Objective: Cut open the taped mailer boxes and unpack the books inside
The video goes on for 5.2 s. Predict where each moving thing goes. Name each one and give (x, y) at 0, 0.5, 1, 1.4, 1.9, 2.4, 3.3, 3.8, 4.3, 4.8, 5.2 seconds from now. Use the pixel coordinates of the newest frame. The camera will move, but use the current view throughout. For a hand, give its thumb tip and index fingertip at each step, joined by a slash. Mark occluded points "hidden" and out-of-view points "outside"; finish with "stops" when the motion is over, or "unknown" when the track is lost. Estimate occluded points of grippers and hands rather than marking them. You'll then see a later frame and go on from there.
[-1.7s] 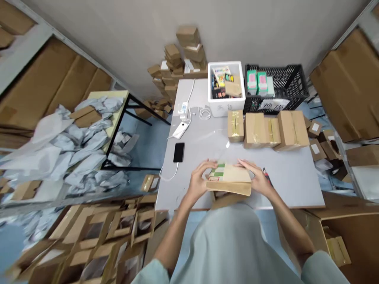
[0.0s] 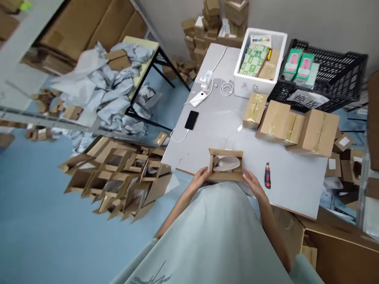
open cardboard mailer box with plastic padding: (226, 165) (219, 176) (126, 218) (80, 263) (72, 276) (63, 260) (42, 242) (42, 242) (42, 242) hidden hidden
left hand: (211, 169)/(210, 168) (211, 179)/(207, 173) (139, 222)/(136, 213) (94, 278)/(96, 273) outside outside outside/(12, 280) outside/(70, 280) outside/(122, 273) (164, 253)/(178, 235) (226, 207)/(231, 198)
right hand: (243, 175)/(242, 171) (233, 185)/(236, 176) (158, 214)/(170, 195) (72, 262)/(97, 245) (40, 283)/(62, 269) outside/(35, 271) unknown

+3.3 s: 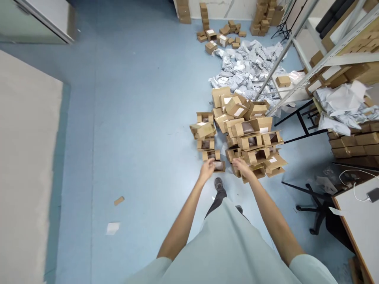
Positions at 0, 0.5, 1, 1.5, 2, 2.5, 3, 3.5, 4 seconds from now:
left hand: (217, 162)/(216, 159) (263, 218)/(263, 213) (331, 279)/(319, 263) outside outside outside outside outside outside

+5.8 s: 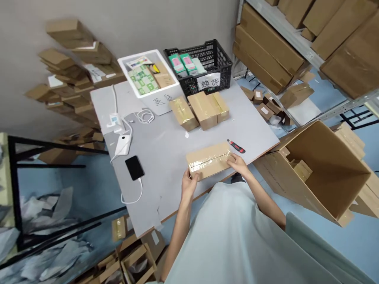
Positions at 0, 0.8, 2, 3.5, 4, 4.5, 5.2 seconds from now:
taped cardboard mailer box with white label: (209, 161) (264, 137) (204, 159) (203, 158) (209, 164) (201, 155) (202, 152)
left hand: (199, 171)/(195, 166) (260, 136)/(253, 134) (191, 169)/(191, 167) (177, 166)/(187, 166) (182, 167)/(191, 167) (163, 161)/(179, 156) (173, 163)/(184, 160)
right hand: (226, 159)/(227, 153) (277, 147)/(279, 142) (215, 155)/(217, 153) (219, 141)/(221, 146) unknown

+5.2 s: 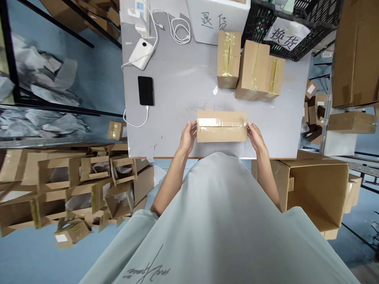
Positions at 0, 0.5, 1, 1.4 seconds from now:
left hand: (188, 119)/(199, 121) (187, 111)/(203, 118) (189, 123)/(198, 122) (197, 126)/(200, 127)

